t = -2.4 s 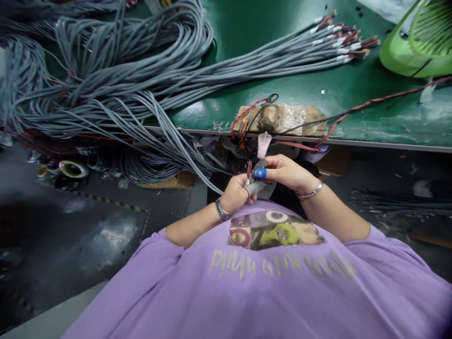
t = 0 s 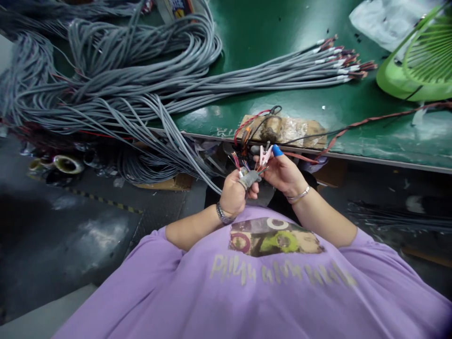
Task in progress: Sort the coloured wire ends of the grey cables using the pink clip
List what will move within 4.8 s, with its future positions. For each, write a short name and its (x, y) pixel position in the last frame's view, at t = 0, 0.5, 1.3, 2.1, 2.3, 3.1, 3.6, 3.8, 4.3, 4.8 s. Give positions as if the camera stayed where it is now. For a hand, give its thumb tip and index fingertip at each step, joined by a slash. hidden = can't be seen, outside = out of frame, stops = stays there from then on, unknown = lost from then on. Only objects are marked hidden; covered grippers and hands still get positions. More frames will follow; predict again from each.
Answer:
left hand: (259, 171)/(252, 178) (260, 172)/(252, 179) (264, 190)/(254, 194) (263, 185)/(256, 193) (253, 175)/(249, 182) (256, 182)/(252, 189) (256, 183)/(249, 188) (254, 180)/(248, 187) (252, 180)/(247, 185) (251, 176)/(247, 181)
right hand: (270, 142)/(262, 155) (270, 140)/(261, 153) (256, 180)/(257, 180) (253, 179)/(258, 178) (253, 170)/(261, 176) (254, 176)/(256, 177) (251, 180)/(254, 177) (251, 179)/(255, 178) (250, 178)/(252, 176) (250, 175)/(255, 177)

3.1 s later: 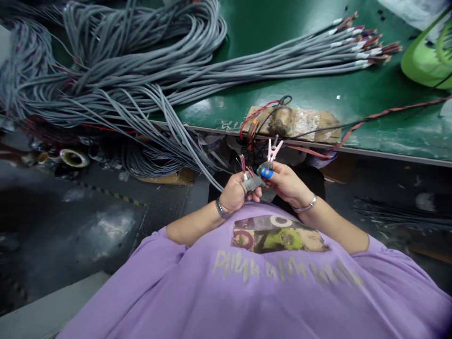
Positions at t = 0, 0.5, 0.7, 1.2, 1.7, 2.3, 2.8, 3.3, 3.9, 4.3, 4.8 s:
left hand: (262, 178)/(258, 185) (262, 178)/(254, 184) (260, 176)/(253, 183) (258, 175)/(252, 181) (256, 171)/(252, 176) (252, 170)/(247, 176) (269, 168)/(261, 174) (272, 171)/(263, 178) (270, 175)/(261, 181) (269, 170)/(260, 176) (269, 169)/(260, 175)
right hand: (260, 171)/(262, 173) (257, 175)/(259, 173) (256, 174)/(260, 173) (256, 173)/(258, 171) (256, 171)/(260, 173) (274, 164)/(274, 171) (287, 125)/(267, 147) (281, 127)/(269, 145) (284, 131)/(267, 147) (284, 137)/(269, 149) (281, 128)/(265, 141)

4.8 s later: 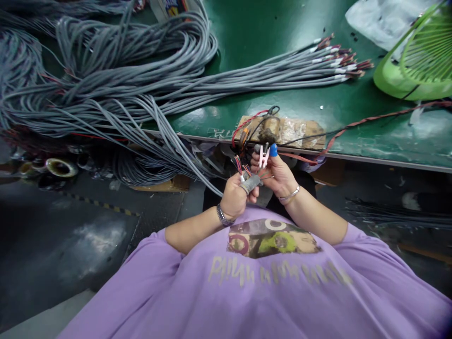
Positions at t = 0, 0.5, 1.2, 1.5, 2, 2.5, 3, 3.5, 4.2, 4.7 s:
left hand: (261, 176)/(253, 182) (258, 179)/(252, 186) (260, 187)/(250, 190) (260, 186)/(250, 189) (256, 185)/(251, 189) (257, 183)/(250, 189) (261, 180)/(253, 185) (262, 176)/(254, 181) (260, 188)/(253, 193) (267, 194)/(257, 200)
right hand: (271, 137)/(256, 149) (276, 139)/(258, 153) (255, 184)/(257, 180) (255, 183)/(257, 179) (271, 162)/(270, 164) (255, 179)/(260, 178) (274, 150)/(263, 164) (274, 136)/(260, 155) (271, 180)/(272, 186) (257, 183)/(263, 185)

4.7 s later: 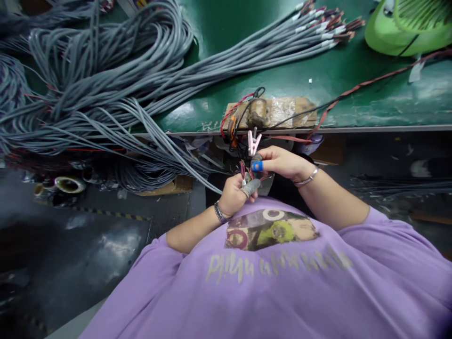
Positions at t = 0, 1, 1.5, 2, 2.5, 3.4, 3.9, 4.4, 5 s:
left hand: (262, 180)/(254, 188) (250, 174)/(247, 181) (246, 170)/(245, 176) (253, 164)/(253, 171) (257, 164)/(254, 172) (254, 163)/(252, 171) (256, 163)/(252, 172) (250, 167)/(249, 175) (252, 163)/(250, 170)
right hand: (251, 170)/(258, 172) (247, 170)/(254, 170) (267, 142)/(260, 162) (265, 125)/(252, 150) (265, 120)/(247, 141) (262, 121)/(248, 143) (259, 121)/(251, 140) stops

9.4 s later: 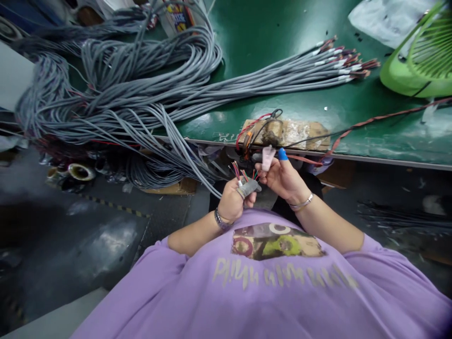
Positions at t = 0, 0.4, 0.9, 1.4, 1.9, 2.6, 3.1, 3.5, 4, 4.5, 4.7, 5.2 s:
left hand: (256, 181)/(253, 188) (257, 180)/(255, 186) (267, 178)/(262, 185) (264, 184)/(258, 192) (262, 181)/(262, 187) (266, 197)/(262, 200) (267, 194)/(257, 193) (262, 188)/(254, 193) (260, 186)/(252, 189) (267, 190)/(258, 195) (262, 184)/(257, 193) (263, 187)/(257, 192)
right hand: (277, 145)/(262, 160) (272, 146)/(265, 161) (273, 142)/(264, 156) (284, 145)/(265, 162) (285, 161)/(276, 168) (252, 191)/(259, 183) (258, 187)/(262, 185) (258, 187)/(263, 185) (257, 184)/(260, 178) stops

